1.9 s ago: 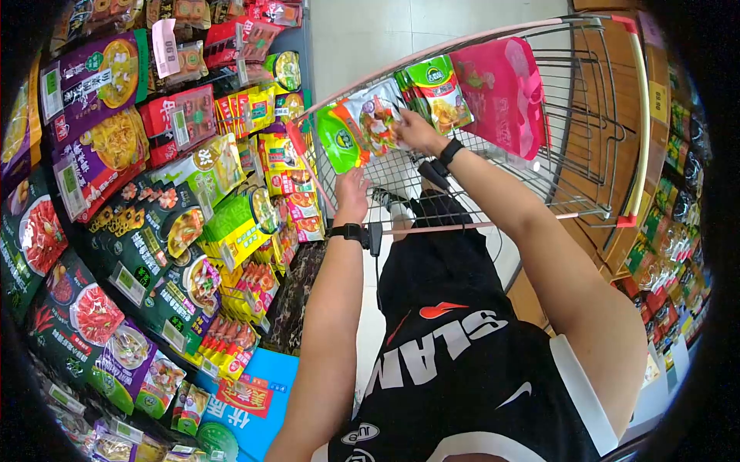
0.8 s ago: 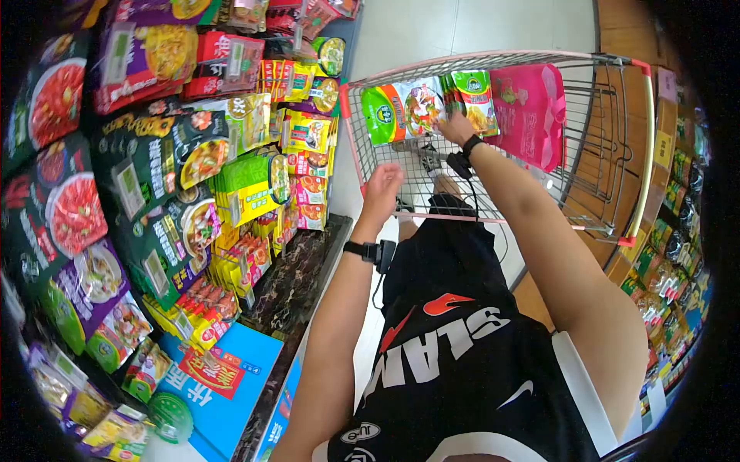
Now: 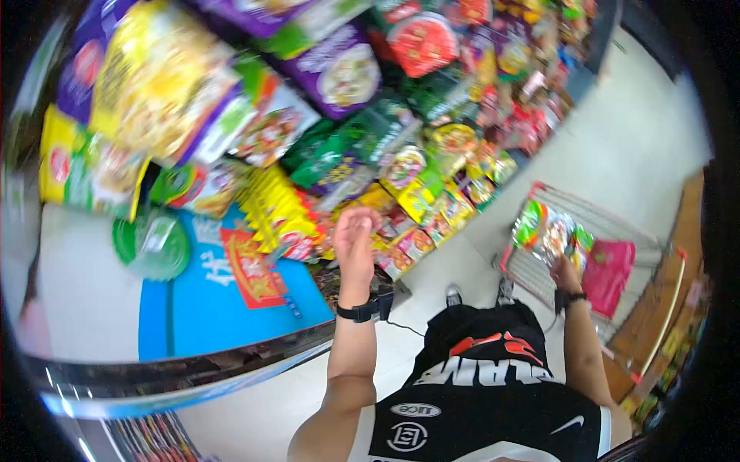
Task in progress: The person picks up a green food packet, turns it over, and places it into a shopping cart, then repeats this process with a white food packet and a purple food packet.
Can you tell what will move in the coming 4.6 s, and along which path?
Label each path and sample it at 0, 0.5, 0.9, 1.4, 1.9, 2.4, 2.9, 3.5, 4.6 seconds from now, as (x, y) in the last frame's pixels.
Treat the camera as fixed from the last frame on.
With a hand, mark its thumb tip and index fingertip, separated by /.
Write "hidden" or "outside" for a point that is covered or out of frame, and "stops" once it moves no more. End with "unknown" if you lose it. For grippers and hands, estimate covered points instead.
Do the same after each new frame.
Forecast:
green and white food packet: (272, 119) (272, 119) (252, 123) (268, 135) (389, 192) (479, 262) (477, 263) (508, 263) (527, 243)
left hand: (369, 219)/(369, 210) (265, 140)/(221, 153) (261, 141)/(242, 144) (257, 171)/(254, 163) (346, 242)/(351, 223) (457, 285)/(463, 267) (465, 295)/(469, 271) (479, 335)/(489, 303) (524, 306)/(527, 240)
right hand: (561, 253)/(557, 258) (552, 242)/(543, 245) (559, 241)/(546, 247) (546, 256)/(536, 268) (503, 264)/(502, 261) (487, 295)/(493, 284) (487, 300)/(495, 286) (537, 276)/(501, 266) (536, 266)/(520, 241)

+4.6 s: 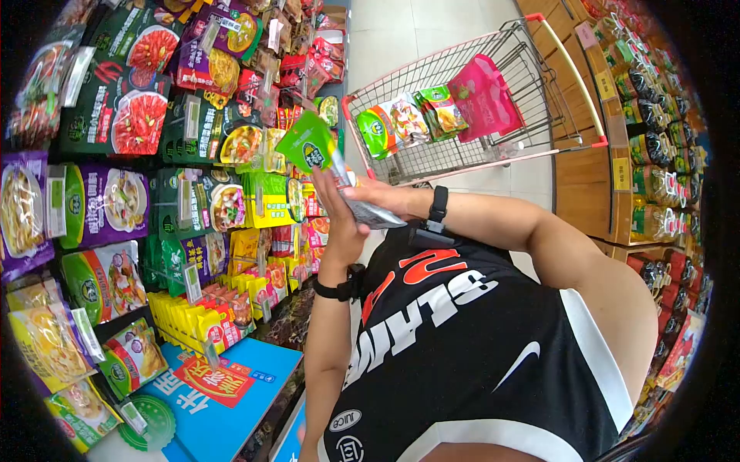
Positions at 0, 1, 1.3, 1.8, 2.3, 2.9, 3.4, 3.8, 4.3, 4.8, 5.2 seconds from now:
green and white food packet: (335, 171) (367, 155) (405, 135) (396, 134) (392, 132) (389, 129) (386, 128) (390, 123) (391, 133) stops
left hand: (375, 228)/(326, 172) (374, 144)/(381, 139) (388, 137)/(390, 137) (383, 146)/(387, 149) (378, 139)/(382, 141) (384, 134)/(385, 132) (383, 139)/(384, 140) (401, 152)/(400, 149) (363, 244)/(357, 237) (301, 402)/(295, 404) (265, 426)/outside
right hand: (344, 189)/(330, 175) (400, 134)/(395, 136) (431, 119)/(427, 117) (413, 115)/(412, 116) (405, 112)/(407, 111) (399, 114)/(388, 100) (394, 121)/(382, 113) (397, 125)/(384, 111) (405, 191)/(402, 185) (157, 276)/(161, 289) (125, 284)/(141, 276)

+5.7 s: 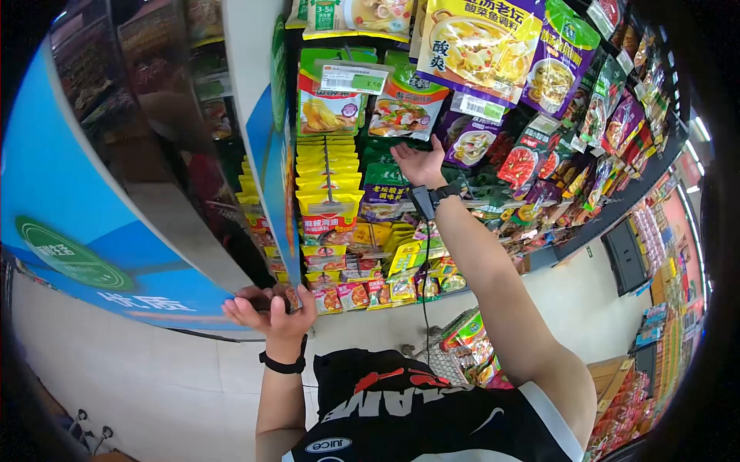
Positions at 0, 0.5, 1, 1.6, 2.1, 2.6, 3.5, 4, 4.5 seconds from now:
green and white food packet: (409, 98) (418, 111) (441, 137) (473, 204) (508, 272) (422, 282) (441, 265) (495, 270) (479, 287)
left hand: (295, 288)/(278, 295) (294, 291)/(281, 295) (297, 289)/(282, 294) (375, 318)/(368, 306) (454, 334)/(455, 279) (398, 302)/(425, 293) (420, 308)/(417, 293) (458, 316)/(446, 272) (473, 315)/(479, 308)
right hand: (434, 134)/(409, 146) (433, 134)/(416, 129) (460, 163)/(443, 149) (498, 236)/(485, 219) (481, 316)/(489, 287) (452, 319)/(458, 286) (447, 309)/(452, 293) (486, 312)/(492, 302) (481, 341)/(478, 338)

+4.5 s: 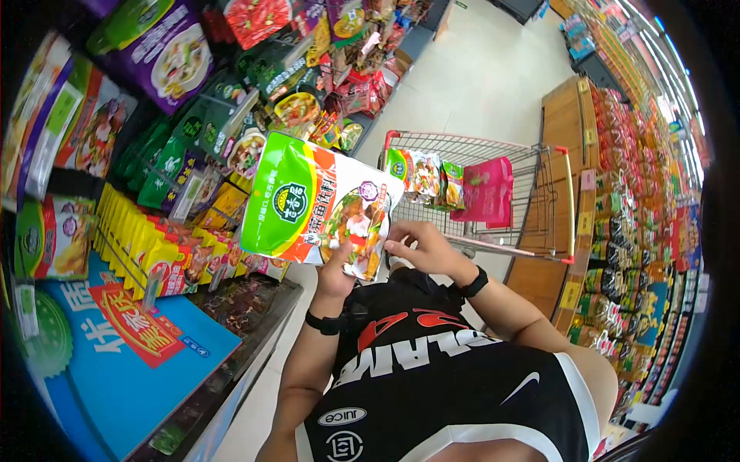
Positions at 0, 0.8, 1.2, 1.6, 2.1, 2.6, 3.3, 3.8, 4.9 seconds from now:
green and white food packet: (323, 208) (453, 161) (442, 167) (437, 174) (418, 161) (427, 153) (408, 161) (417, 171) (417, 171)
left hand: (347, 243)/(352, 216) (423, 181)/(423, 171) (421, 191)/(418, 191) (427, 198)/(424, 193) (412, 184)/(405, 171) (411, 195)/(397, 186) (391, 218)/(387, 215) (315, 294)/(313, 293) (299, 338)/(299, 339)
right hand: (388, 253)/(385, 243) (470, 183)/(469, 173) (459, 182)/(462, 172) (450, 183)/(453, 176) (430, 172)/(435, 169) (434, 162)/(438, 149) (416, 173)/(410, 167) (400, 182)/(399, 184) (217, 36)/(223, 55)

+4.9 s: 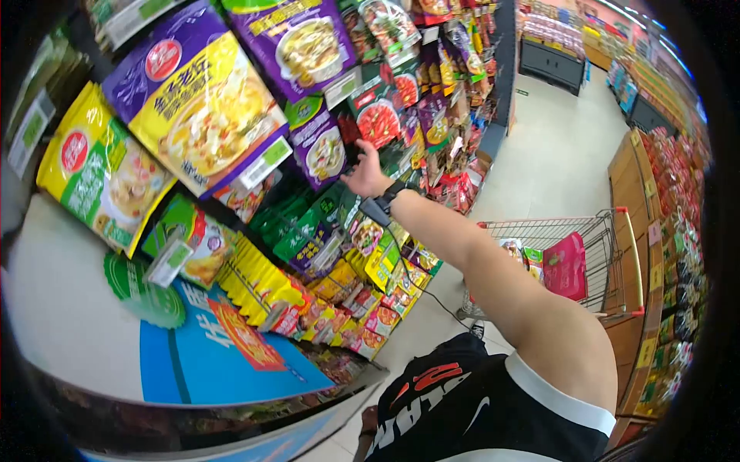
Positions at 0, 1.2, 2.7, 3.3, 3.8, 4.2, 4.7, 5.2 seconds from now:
purple food packet with green top: (317, 141) (378, 161) (522, 229) (542, 220) (537, 209) (521, 228) (542, 213) (546, 205)
left hand: (382, 402)/(381, 404) (381, 382)/(379, 385) (532, 255)/(514, 243) (555, 254)/(540, 236) (558, 251)/(529, 228) (528, 259)/(521, 243) (547, 235)/(534, 219) (547, 250)/(531, 239)
right hand: (358, 139)/(354, 153) (407, 178)/(400, 162) (549, 252)/(536, 240) (555, 246)/(542, 234) (558, 240)/(541, 230) (550, 244)/(540, 229) (555, 258)/(547, 220) (575, 229)/(551, 221)

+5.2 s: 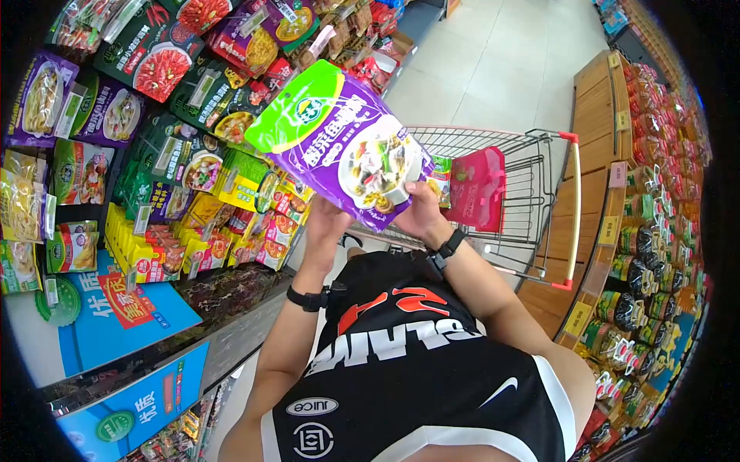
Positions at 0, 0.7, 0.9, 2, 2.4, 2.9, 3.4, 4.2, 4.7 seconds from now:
purple food packet with green top: (343, 144) (310, 166) (403, 165) (389, 189) (362, 220) (397, 231) (403, 225) (403, 231) (401, 231)
left hand: (350, 213)/(337, 188) (348, 215)/(340, 192) (384, 240)/(375, 206) (370, 231)/(364, 205) (308, 206)/(335, 191) (371, 234)/(376, 222) (378, 223)/(384, 217) (373, 223)/(370, 217) (371, 227)/(368, 225)
right hand: (407, 185)/(375, 161) (377, 189)/(357, 179) (386, 186)/(360, 182) (385, 208)/(354, 233) (400, 186)/(396, 182) (427, 212)/(428, 210) (427, 219)/(436, 218) (427, 228)/(442, 233) (426, 229)/(435, 236)

